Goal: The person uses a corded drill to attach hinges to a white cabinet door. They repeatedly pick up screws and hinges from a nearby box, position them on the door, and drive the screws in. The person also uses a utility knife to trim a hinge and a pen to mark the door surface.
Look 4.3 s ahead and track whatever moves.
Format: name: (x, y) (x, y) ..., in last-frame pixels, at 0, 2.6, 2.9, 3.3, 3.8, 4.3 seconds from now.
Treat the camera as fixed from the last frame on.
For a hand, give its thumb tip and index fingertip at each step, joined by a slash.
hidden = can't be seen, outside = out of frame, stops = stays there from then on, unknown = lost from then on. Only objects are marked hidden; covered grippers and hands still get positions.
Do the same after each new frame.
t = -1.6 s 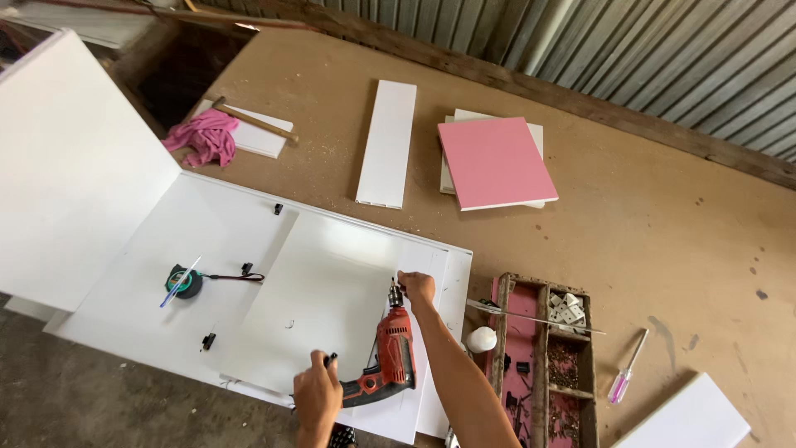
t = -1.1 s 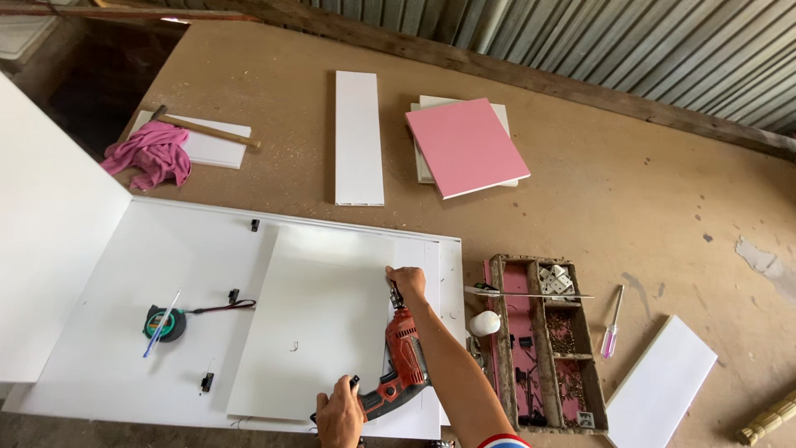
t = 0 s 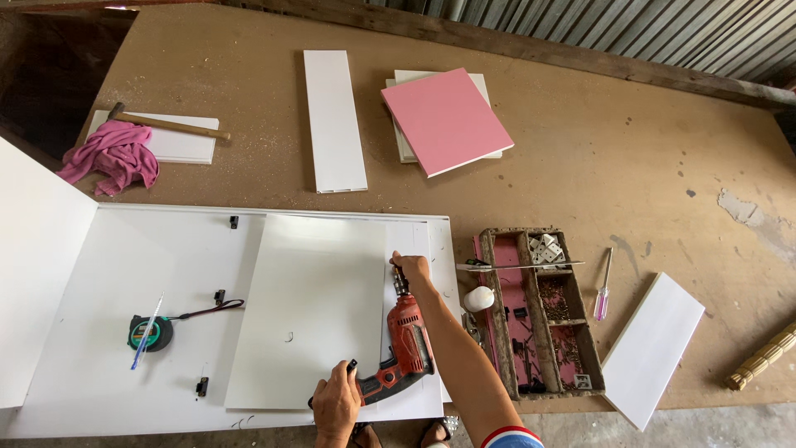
red corded drill: (409, 336) hidden (588, 229) (502, 195) (468, 192) (460, 192)
small black hinge: (351, 366) (416, 237) (415, 236) (416, 234) stops
left hand: (354, 373)/(350, 368) (424, 243)/(417, 244) (423, 241)/(414, 240) (422, 241)/(416, 238) (428, 239)/(419, 240) (428, 237)/(420, 240)

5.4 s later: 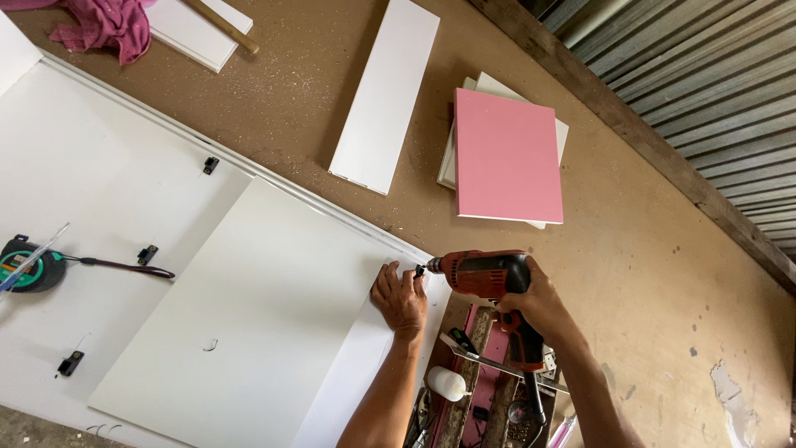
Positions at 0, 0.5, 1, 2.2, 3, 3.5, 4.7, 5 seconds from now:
red corded drill: (488, 275) (483, 271) (483, 278) (472, 273) (465, 273) (465, 273) (465, 267) (464, 266)
right hand: (495, 316)/(504, 274) (477, 317)/(503, 263) (486, 322)/(490, 271) (488, 317)/(483, 254) (485, 319)/(478, 255) (486, 317)/(480, 255) (482, 304)/(482, 249) (482, 303)/(478, 248)

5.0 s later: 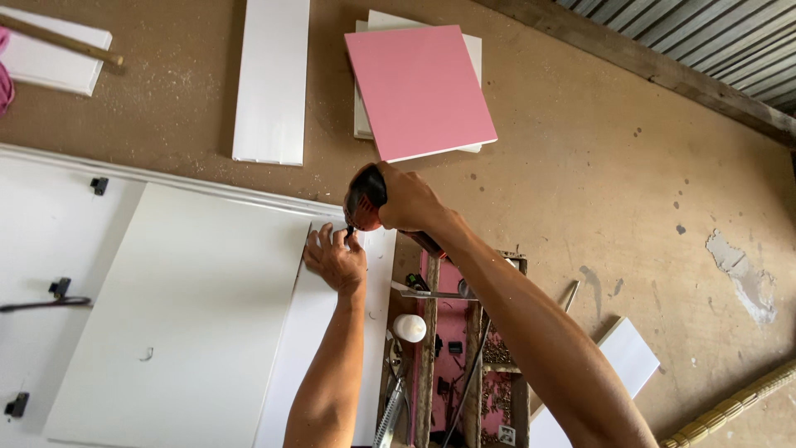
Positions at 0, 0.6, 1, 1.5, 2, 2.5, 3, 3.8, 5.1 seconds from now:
red corded drill: (367, 199) (391, 186) (631, 363) outside (632, 436) (545, 432) (494, 447) (407, 390) (377, 227)
small screw: hidden hidden hidden hidden hidden (467, 359) (396, 354) (355, 299) hidden
left hand: (355, 237)/(347, 238) (352, 242)/(344, 244) (357, 249)/(344, 240) (473, 413)/(473, 395) (479, 401)/(485, 406) (448, 361)/(455, 367) (393, 345)/(402, 354) (357, 286)/(365, 295) (350, 225)/(357, 222)
right hand: (392, 230)/(380, 179) (425, 234)/(401, 167) (634, 442)/(663, 388) outside outside outside/(546, 447) outside outside/(431, 398) (386, 257)/(403, 220)

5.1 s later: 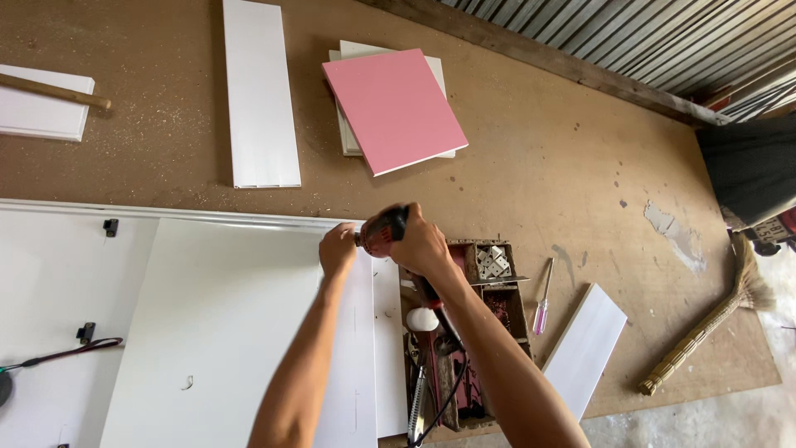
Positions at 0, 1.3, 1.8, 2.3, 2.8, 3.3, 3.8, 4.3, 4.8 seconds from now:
red corded drill: (387, 231) (384, 225) (384, 227) (382, 227) (386, 225) (472, 229) (650, 398) (620, 389) (578, 383)
left hand: (353, 235)/(358, 232) (356, 238)/(363, 239) (357, 240)/(365, 240) (359, 235)/(362, 240) (362, 235)/(363, 242) (357, 237)/(354, 229) (500, 389)/(496, 381) (498, 381)/(498, 369) (524, 328)/(524, 315)
right hand: (400, 256)/(408, 222) (403, 262)/(397, 212) (402, 263)/(399, 211) (393, 260)/(399, 214) (401, 252)/(400, 209) (481, 278)/(495, 224) outside/(633, 412) (640, 445)/(612, 404) (600, 438)/(581, 390)

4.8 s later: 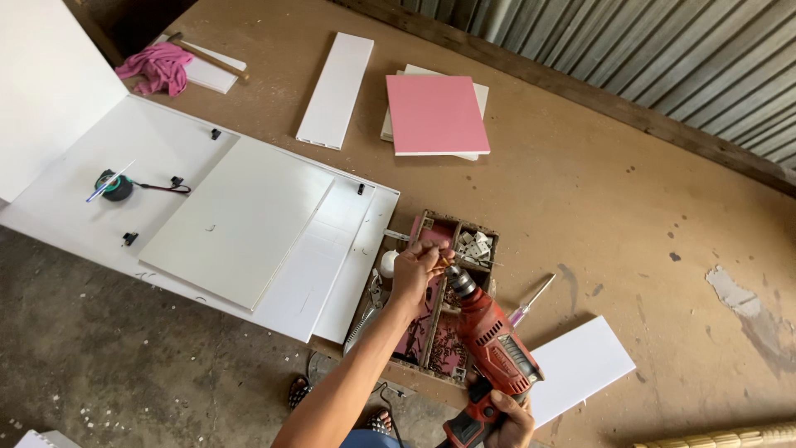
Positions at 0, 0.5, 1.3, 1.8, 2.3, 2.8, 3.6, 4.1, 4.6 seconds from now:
red corded drill: (496, 348) (492, 346) (496, 350) (474, 343) (468, 367) (450, 361) (450, 358) (417, 360) (417, 360)
utility knife: (359, 332) (359, 332) (359, 332) (359, 332) (359, 332) (369, 323) (385, 308) (361, 359) (291, 354)
small screw: (442, 255) (437, 256) (476, 256) (464, 253) (472, 289) (454, 290) hidden hidden hidden
left hand: (439, 259)/(444, 250) (436, 254)/(445, 259) (475, 254)/(482, 255) (459, 260)/(468, 262) (412, 302)/(411, 295) (379, 303)/(378, 307) (379, 323)/(372, 332) (372, 364)/(366, 363) (273, 288)/(284, 273)
right hand: (495, 401)/(503, 363) (489, 397)/(495, 364) (491, 407)/(491, 371) (468, 393)/(465, 366) (452, 409)/(453, 379) (445, 390)/(432, 371) (436, 378)/(432, 374) (386, 339)/(362, 334) (299, 322)/(310, 301)

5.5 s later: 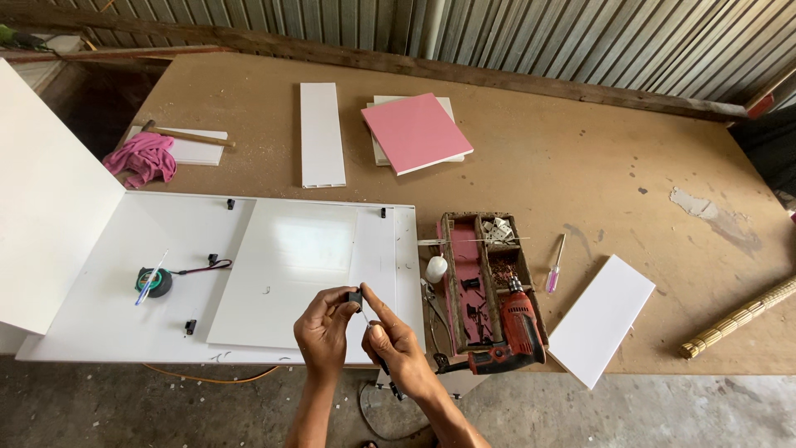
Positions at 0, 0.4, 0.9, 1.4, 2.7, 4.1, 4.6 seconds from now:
small black hinge: (354, 297) (349, 301) (342, 307) (341, 307) (337, 317) (340, 301) (335, 290)
utility knife: (383, 358) (378, 362) (362, 340) (364, 335) (361, 328) (377, 355) (375, 359)
left hand: (355, 306)/(354, 297) (349, 310)/(346, 301) (340, 317)/(342, 307) (337, 318)/(343, 308) (338, 326)/(344, 316) (333, 308)/(335, 307) (338, 303)/(337, 286)
right hand: (376, 333)/(366, 291) (369, 335)/(357, 295) (361, 342)/(347, 298) (356, 339)/(345, 301) (352, 332)/(348, 325) (370, 313)/(344, 295) (370, 310)/(342, 291)

